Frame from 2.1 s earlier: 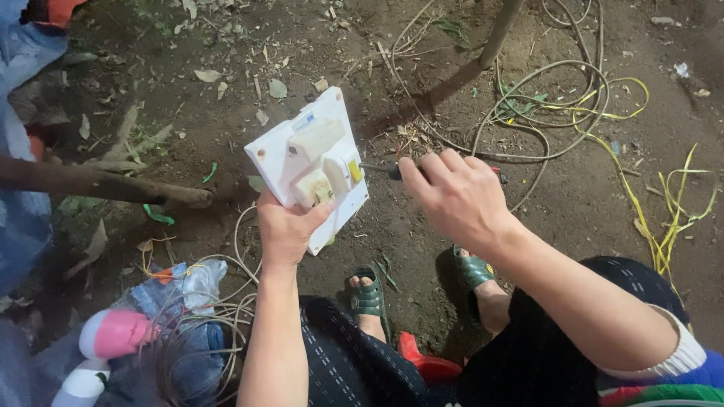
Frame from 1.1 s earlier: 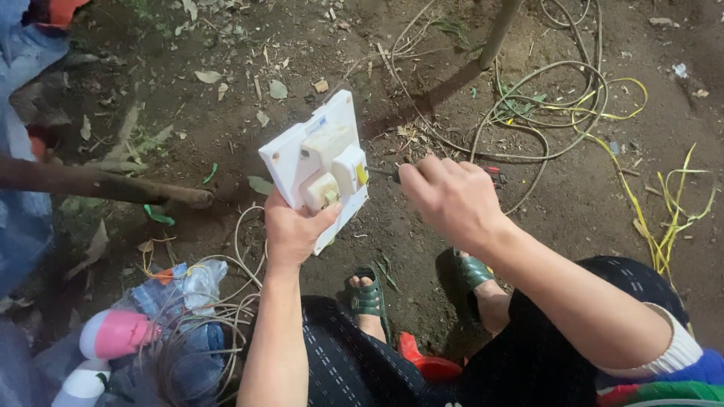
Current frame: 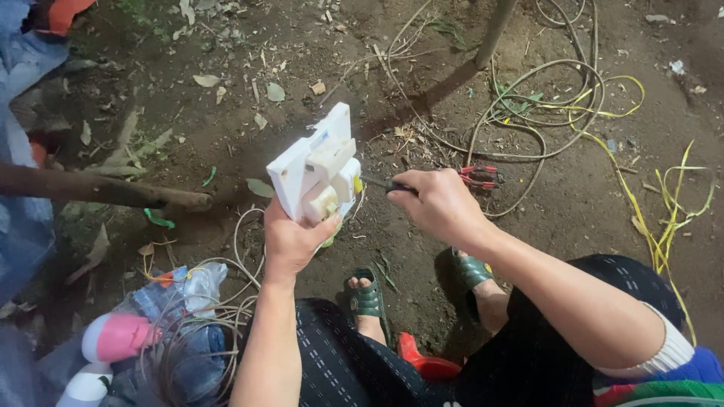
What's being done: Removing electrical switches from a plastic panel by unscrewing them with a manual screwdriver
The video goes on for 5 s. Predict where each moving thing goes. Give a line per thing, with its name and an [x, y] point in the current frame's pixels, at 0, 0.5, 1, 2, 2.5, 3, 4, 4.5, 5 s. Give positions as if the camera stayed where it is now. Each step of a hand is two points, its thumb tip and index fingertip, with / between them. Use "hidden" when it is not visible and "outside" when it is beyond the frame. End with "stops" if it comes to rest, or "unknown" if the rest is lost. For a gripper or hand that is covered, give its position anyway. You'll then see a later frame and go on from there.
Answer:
white plastic switch panel: [315, 173] [317, 176] [293, 172] [344, 183] [359, 186] [362, 186] [361, 182] [370, 190] [370, 192]
black-handled screwdriver: [397, 188] [393, 197] [408, 149] [426, 154] [417, 162] [420, 160] [414, 181] [396, 188] [385, 192]
left hand: [347, 219]/[313, 185] [342, 223]/[310, 194] [301, 188]/[276, 157] [299, 183]/[313, 174] [311, 198]/[335, 165] [343, 212]/[339, 168] [384, 223]/[355, 174] [384, 228]/[356, 183] [387, 225]/[359, 181]
right hand: [396, 198]/[393, 184] [392, 196]/[387, 195] [405, 164]/[402, 151] [399, 170]/[394, 158] [392, 180]/[391, 161] [389, 191]/[392, 160] [395, 192]/[393, 175] [381, 207]/[379, 183] [376, 203]/[379, 191]

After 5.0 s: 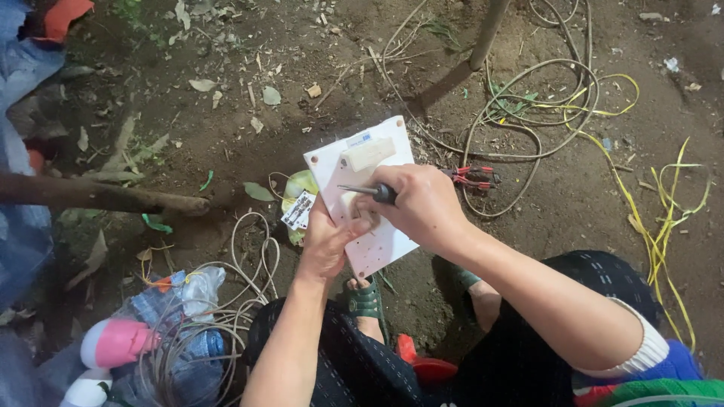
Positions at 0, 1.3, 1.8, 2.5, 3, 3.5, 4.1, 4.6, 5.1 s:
white plastic switch panel: [364, 192] [346, 181] [332, 179] [334, 180] [334, 180] [336, 181] [334, 181] [330, 182] [327, 183]
black-handled screwdriver: [379, 192] [392, 193] [391, 201] [393, 200] [393, 202] [389, 201] [389, 199] stops
left hand: [381, 225]/[353, 181] [341, 185]/[331, 170] [339, 181]/[327, 173] [344, 183]/[325, 170] [348, 182]/[326, 167] [351, 189]/[328, 170] [348, 188]/[325, 172] [348, 186]/[322, 172] [338, 184]/[315, 174]
right hand: [371, 203]/[374, 192] [395, 210]/[386, 183] [399, 213]/[395, 190] [400, 211]/[396, 190] [396, 211]/[399, 194] [407, 202]/[391, 194] [405, 205]/[410, 196] [401, 201]/[408, 192] [396, 205]/[396, 185]

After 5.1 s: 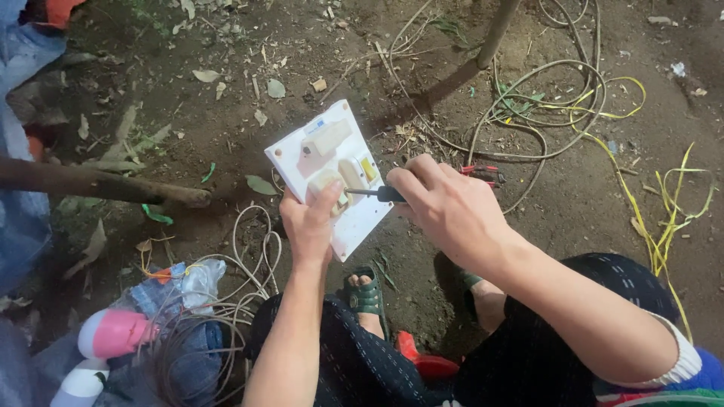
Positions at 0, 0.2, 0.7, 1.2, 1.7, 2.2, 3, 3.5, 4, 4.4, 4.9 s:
left hand: [343, 180]/[319, 169] [347, 183]/[322, 172] [345, 180]/[321, 171] [341, 180]/[318, 173] [344, 184]/[321, 177] [347, 190]/[322, 179] [347, 192]/[322, 178] stops
right hand: [401, 202]/[402, 181] [402, 197]/[405, 192] [397, 202]/[405, 193] [390, 201]/[398, 189] [391, 201]/[397, 190] [398, 205]/[400, 190] [392, 210]/[401, 200] [398, 211]/[401, 198] [398, 204]/[401, 197] [396, 208]/[403, 201] [401, 201]/[407, 201]

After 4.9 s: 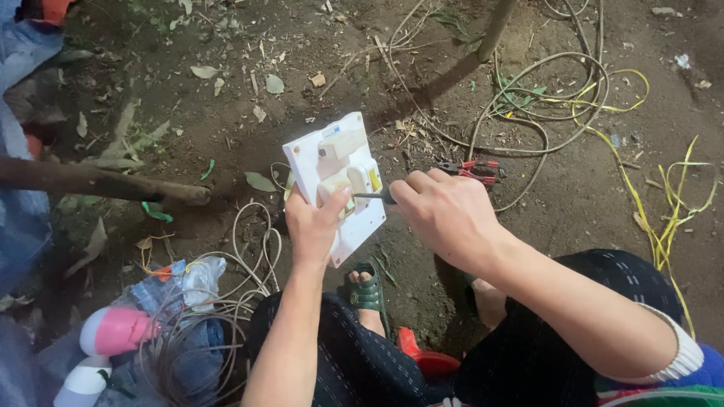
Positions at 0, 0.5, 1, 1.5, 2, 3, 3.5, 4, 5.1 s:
white plastic switch panel: [335, 188] [337, 189] [339, 190] [340, 193] [354, 195] [359, 193] [360, 196] [359, 197] [360, 201]
left hand: [352, 193]/[327, 177] [354, 193]/[330, 178] [354, 195]/[329, 180] [356, 195]/[332, 180] [360, 188]/[341, 178] [364, 177]/[350, 181] [368, 178]/[353, 181] stops
right hand: [402, 199]/[408, 198] [405, 202]/[407, 197] [395, 210]/[401, 192] [401, 205]/[410, 201] [404, 202]/[405, 197] [401, 196]/[396, 188] [404, 197]/[393, 191] [410, 203]/[407, 188] [409, 196]/[416, 193]

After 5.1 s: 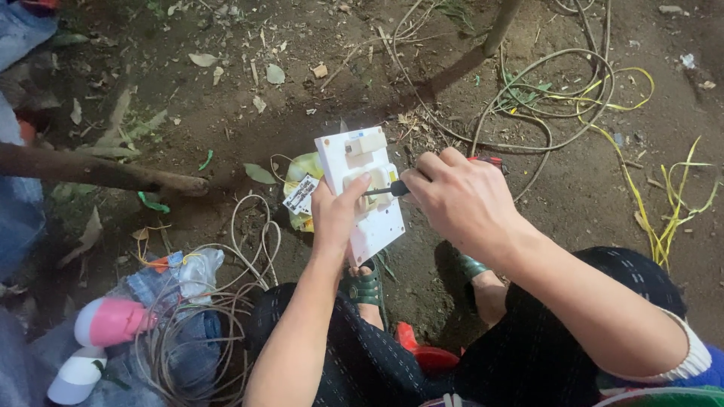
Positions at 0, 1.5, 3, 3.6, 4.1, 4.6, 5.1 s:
white plastic switch panel: [361, 194] [376, 175] [375, 170] [377, 174] [398, 189] [404, 192] [408, 193]
black-handled screwdriver: [399, 188] [454, 137] [458, 140] [457, 134] [424, 197] [423, 184] [429, 175]
left hand: [374, 173]/[358, 172] [312, 173]/[340, 160] [331, 197]/[338, 167] [324, 187]/[340, 161] [353, 174]/[383, 177] [362, 166]/[392, 179] [366, 175]/[398, 181]
right hand: [411, 190]/[418, 186] [415, 156]/[412, 124] [422, 157]/[418, 118] [419, 156]/[412, 123] [403, 203]/[383, 142] [417, 202]/[388, 147] [433, 204]/[392, 146]

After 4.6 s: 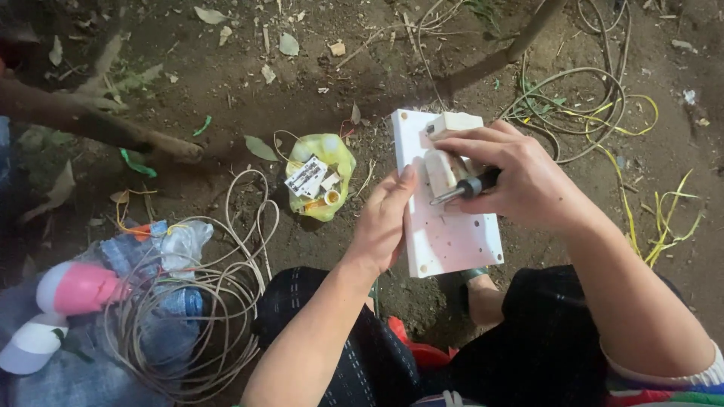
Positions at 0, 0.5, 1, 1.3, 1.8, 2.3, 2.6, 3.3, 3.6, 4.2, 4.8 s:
white plastic switch panel: [446, 192] [448, 193] [445, 192] [446, 192] [441, 191] [438, 191] [442, 190] [438, 193] [419, 191] [424, 188] [424, 184]
black-handled screwdriver: [468, 187] [474, 178] [475, 179] [476, 179] [468, 183] [452, 192] [444, 196] [520, 155] [489, 172] [439, 197] [447, 204]
left hand: [408, 158]/[431, 175] [410, 168]/[432, 178] [417, 168]/[439, 177] [419, 169]/[438, 181] [417, 169]/[436, 182] [434, 187]/[434, 163] [426, 188]/[426, 168] [407, 201]/[409, 157] [383, 197]/[389, 166] [397, 193]/[391, 160] [436, 219]/[411, 174]
right hand: [457, 204]/[438, 142] [471, 208]/[440, 142] [468, 211]/[441, 144] [467, 211]/[443, 144] [459, 210]/[436, 145] [447, 209]/[431, 151] [444, 211]/[430, 155] [491, 165]/[491, 143] [465, 181]/[466, 169] [433, 221]/[427, 159] [434, 216]/[430, 164]

